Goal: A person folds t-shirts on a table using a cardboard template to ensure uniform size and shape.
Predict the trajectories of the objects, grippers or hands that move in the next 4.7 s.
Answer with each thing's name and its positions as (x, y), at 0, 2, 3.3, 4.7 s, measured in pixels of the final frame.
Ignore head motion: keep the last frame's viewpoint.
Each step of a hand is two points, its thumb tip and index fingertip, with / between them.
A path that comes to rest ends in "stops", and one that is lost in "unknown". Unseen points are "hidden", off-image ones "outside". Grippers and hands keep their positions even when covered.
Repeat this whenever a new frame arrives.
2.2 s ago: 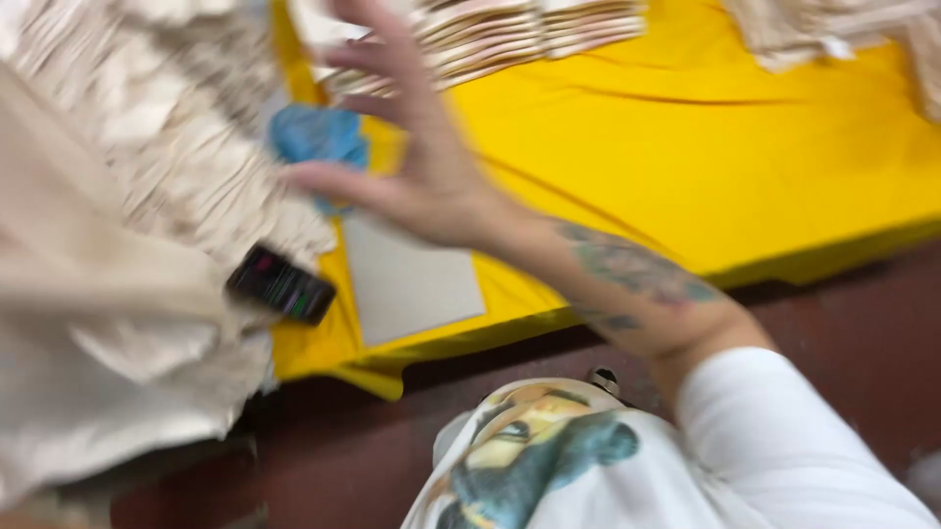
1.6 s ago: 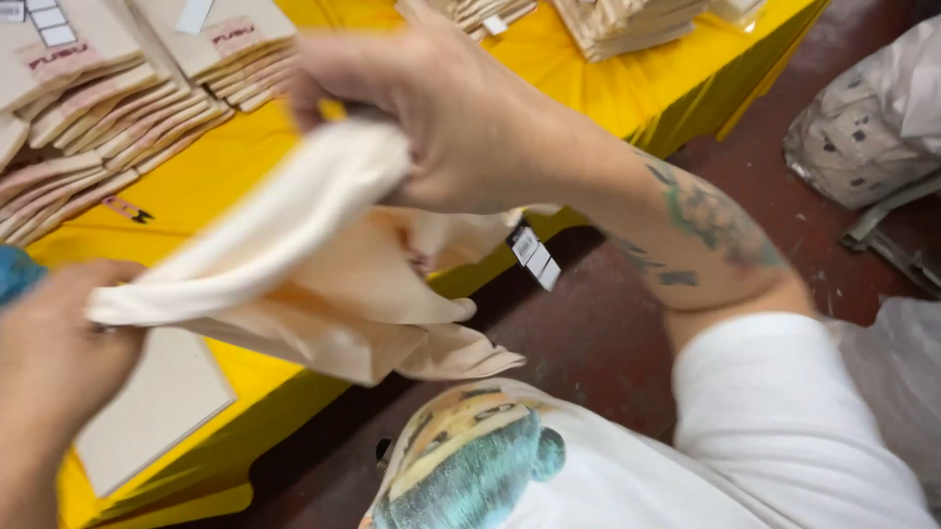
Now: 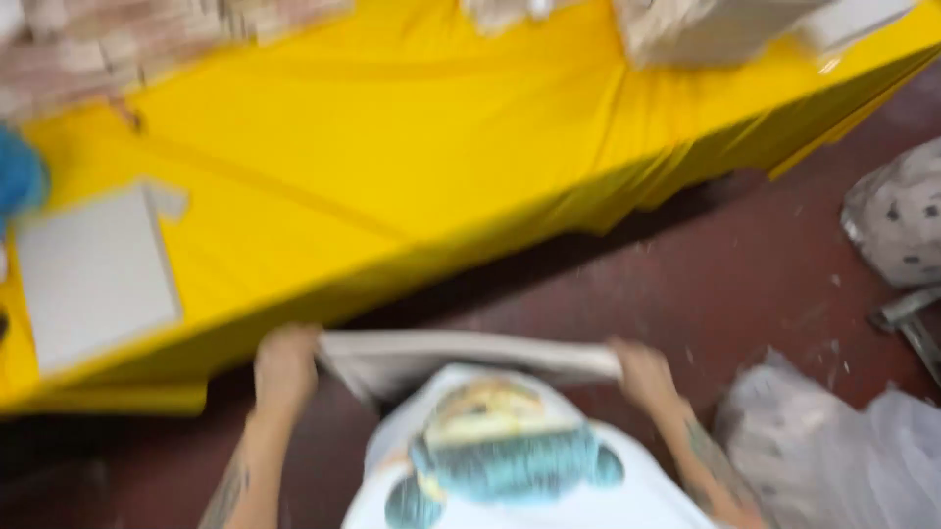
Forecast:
cream t-shirt with hang tags: (463, 353) (403, 28) (372, 180) (363, 174)
right hand: (621, 370)/(612, 357) outside (498, 122)/(503, 107) (366, 27)/(373, 31)

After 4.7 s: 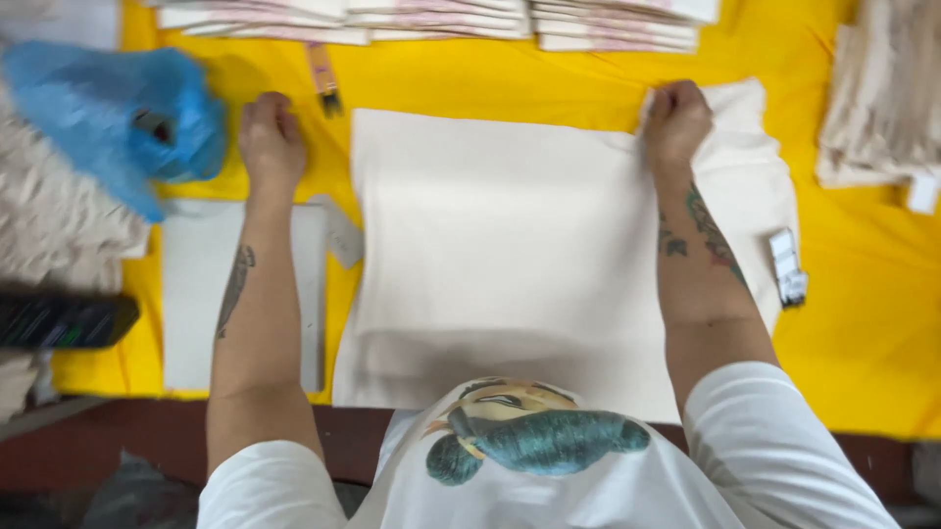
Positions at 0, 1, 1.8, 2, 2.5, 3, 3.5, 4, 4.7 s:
cream t-shirt with hang tags: (544, 257) (550, 269) (550, 268) (559, 271) (566, 275) (571, 271) (573, 264) (556, 268) (562, 275)
pink thread snips with black blades: (325, 79) (305, 90) (514, 96) (608, 119) (630, 113) (642, 114) (620, 97) (391, 68) (391, 68)
left hand: (282, 113)/(289, 103) (284, 96)/(281, 78) (517, 107)/(526, 83) (606, 131)/(618, 106) (625, 124)/(625, 114) (627, 121)/(634, 114) (605, 110)/(613, 96) (428, 101)/(415, 84) (405, 201)/(404, 175)
right hand: (662, 89)/(664, 97) (708, 107)/(711, 92) (669, 110)/(666, 113) (669, 110)/(669, 114) (664, 112)/(667, 115) (664, 109)/(665, 110) (697, 99)/(696, 98) (747, 103)/(760, 106) (675, 244)/(719, 223)

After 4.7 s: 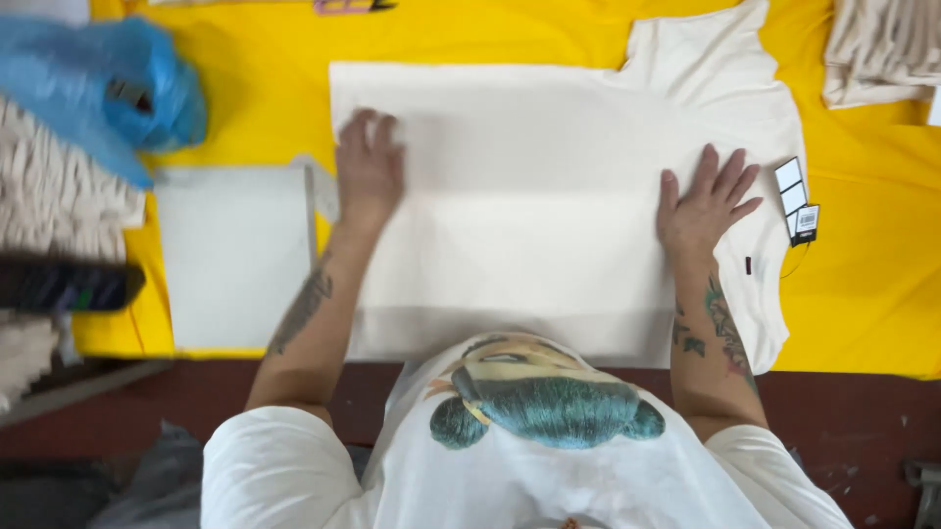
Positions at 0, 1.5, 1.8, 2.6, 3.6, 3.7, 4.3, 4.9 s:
cream t-shirt with hang tags: (551, 213) (550, 258) (541, 246) (499, 252) (606, 239) (611, 240) (565, 213) (550, 194)
grey cardboard sheet: (238, 257) (233, 269) (232, 266) (645, 278) (690, 277) (701, 278) (734, 292) (719, 287)
left hand: (385, 144)/(381, 116) (307, 274)/(279, 265) (315, 276)/(283, 265) (543, 341)/(555, 333) (720, 217)/(745, 198) (729, 217)/(757, 200) (756, 221)/(780, 208) (730, 207)/(732, 195)
right hand: (668, 172)/(715, 146) (753, 353)/(781, 355) (707, 338)/(720, 334) (769, 323)/(700, 292) (763, 374)/(771, 368) (763, 372)/(771, 366) (668, 316)/(699, 292) (674, 320)/(703, 297)

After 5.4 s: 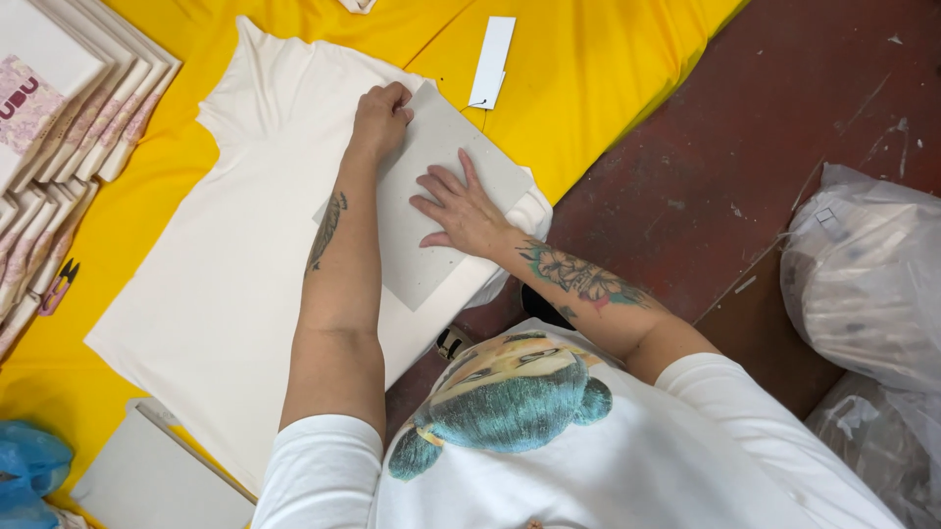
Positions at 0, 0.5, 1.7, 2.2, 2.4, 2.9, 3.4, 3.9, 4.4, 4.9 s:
cream t-shirt with hang tags: (287, 250) (284, 246) (348, 299) (336, 296) (325, 301) (346, 296) (345, 292) (344, 304) (357, 307) (351, 295)
grey cardboard sheet: (423, 195) (421, 191) (430, 209) (495, 163) (492, 161) (492, 161) (438, 112) (446, 116) (446, 116) (434, 111)
left hand: (406, 113)/(405, 111) (405, 104)/(407, 103) (379, 214)/(369, 200) (433, 265)/(434, 244) (265, 249)/(271, 231) (195, 458)/(190, 447) (173, 382)/(185, 399) (152, 436)/(129, 430) (214, 441)/(173, 436) (413, 111)/(406, 116)
right hand: (419, 244)/(413, 199) (401, 244)/(388, 183) (421, 185)/(405, 150) (418, 187)/(422, 178) (436, 178)/(418, 165) (418, 160)/(434, 160) (432, 159)/(435, 162) (434, 159)/(437, 161) (431, 168)/(445, 167) (455, 165)/(450, 154)

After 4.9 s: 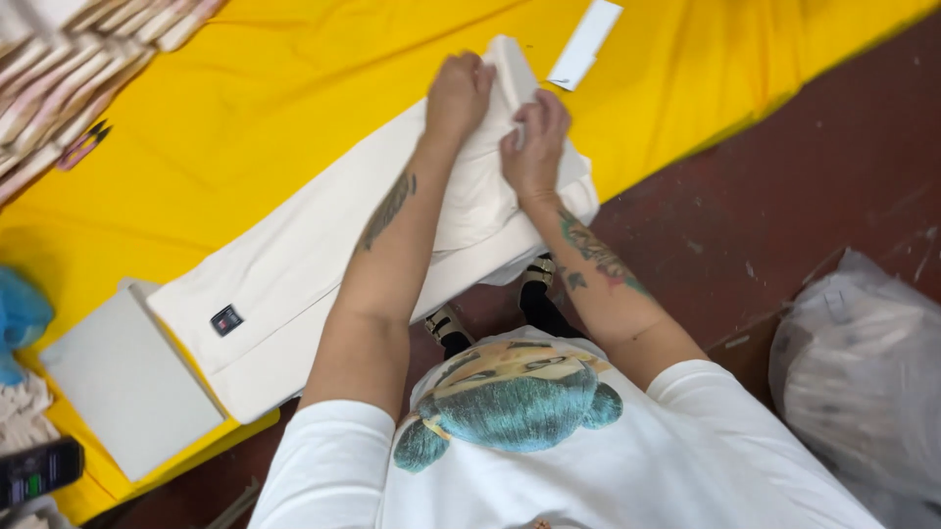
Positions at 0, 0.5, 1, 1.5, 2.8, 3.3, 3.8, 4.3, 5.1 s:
cream t-shirt with hang tags: (375, 235) (392, 225) (376, 239) (363, 241) (371, 221) (371, 243) (370, 238) (346, 239) (357, 240)
left hand: (489, 69)/(479, 72) (492, 67)/(496, 62) (503, 227)/(481, 189) (512, 289)/(513, 276) (459, 185)/(450, 166) (488, 164)/(488, 134) (297, 380)/(289, 356) (209, 356)/(191, 366) (180, 324)/(171, 320)
right hand: (517, 134)/(517, 121) (497, 133)/(500, 109) (481, 138)/(495, 139) (472, 149)/(493, 100) (514, 144)/(517, 136) (496, 133)/(485, 99) (507, 124)/(498, 105) stops

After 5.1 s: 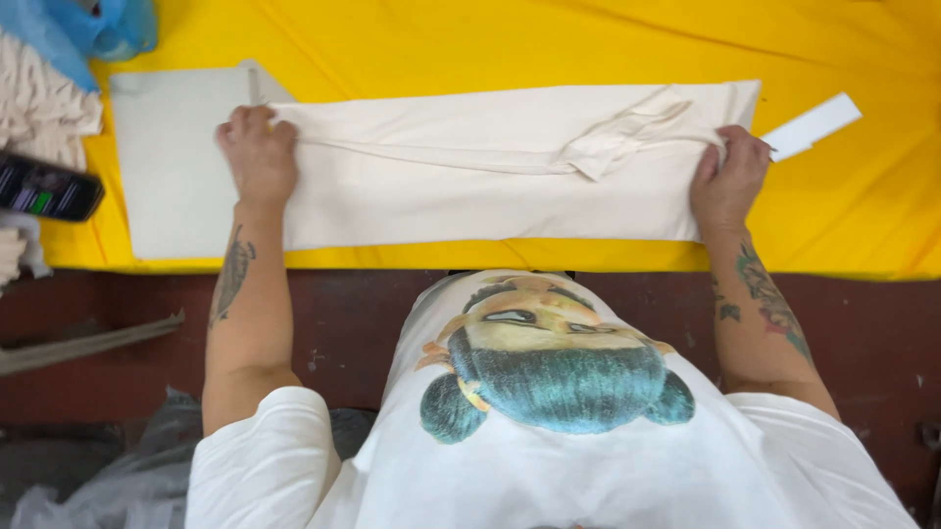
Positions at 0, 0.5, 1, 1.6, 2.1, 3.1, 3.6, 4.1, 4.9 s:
cream t-shirt with hang tags: (507, 166) (500, 172) (503, 165) (510, 163) (515, 172) (506, 161) (719, 129) (739, 162) (725, 154)
left hand: (285, 134)/(280, 125) (644, 153)/(644, 112) (642, 128)/(648, 117) (687, 129)/(682, 129) (652, 130)/(655, 110) (311, 167)/(300, 154) (872, 120)/(860, 120) (843, 215)/(846, 154) (625, 229)/(658, 191)
right hand: (715, 148)/(721, 132) (695, 145)/(711, 145) (693, 125)/(703, 136) (709, 155)/(719, 139) (633, 192)/(656, 170) (541, 249)/(573, 188) (548, 254)/(560, 225) (584, 254)/(593, 238) (804, 240)/(817, 249)

